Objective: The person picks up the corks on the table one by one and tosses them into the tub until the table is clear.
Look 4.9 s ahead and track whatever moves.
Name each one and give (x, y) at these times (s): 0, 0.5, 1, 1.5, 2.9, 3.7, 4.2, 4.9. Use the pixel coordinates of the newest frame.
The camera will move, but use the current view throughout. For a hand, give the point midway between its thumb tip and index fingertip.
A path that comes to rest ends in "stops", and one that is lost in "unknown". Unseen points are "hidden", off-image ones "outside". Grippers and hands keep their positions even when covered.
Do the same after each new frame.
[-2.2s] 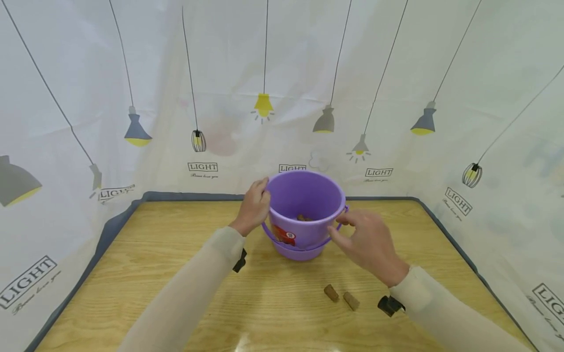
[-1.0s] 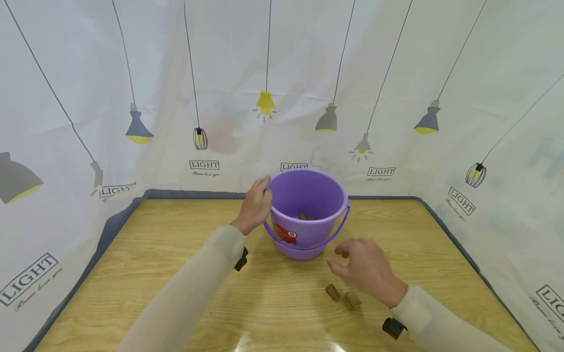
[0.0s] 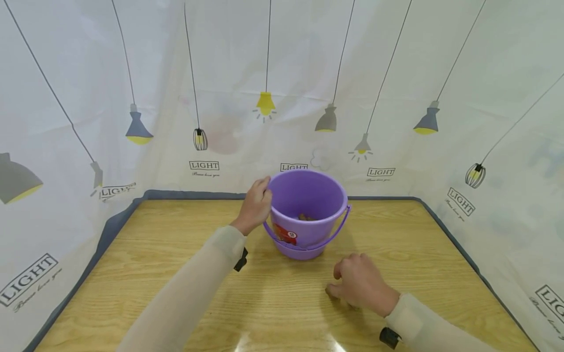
dark brown cork: (331, 292) (331, 288) (331, 283) (330, 279) (331, 249) (331, 224) (329, 207) (325, 192)
right hand: (331, 277) (334, 285) (336, 286) (331, 279) (326, 249) (328, 228) (326, 211) (323, 195)

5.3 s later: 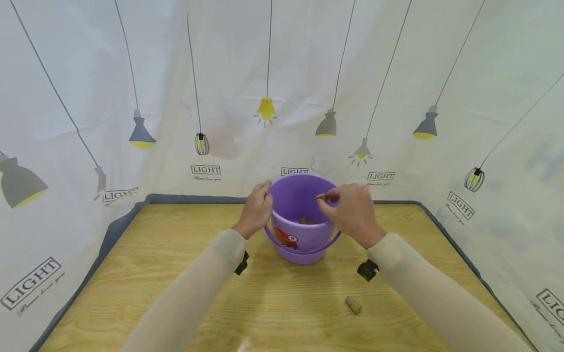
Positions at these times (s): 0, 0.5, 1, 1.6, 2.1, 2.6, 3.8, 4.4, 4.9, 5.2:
right hand: (318, 200) (314, 206) (315, 203) (317, 206) (322, 211) (328, 219) (335, 250) (343, 267) (346, 278) (349, 286)

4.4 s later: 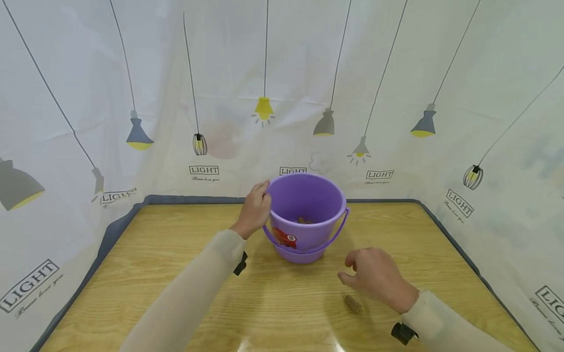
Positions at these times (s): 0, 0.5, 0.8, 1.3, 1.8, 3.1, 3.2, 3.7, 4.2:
light tan cork: (352, 303) (352, 303) (352, 303) hidden hidden (345, 270) (344, 267) (341, 251) (337, 231)
right hand: (342, 266) (345, 277) (348, 286) (351, 295) (354, 297) (339, 269) (338, 267) (333, 249) (332, 232)

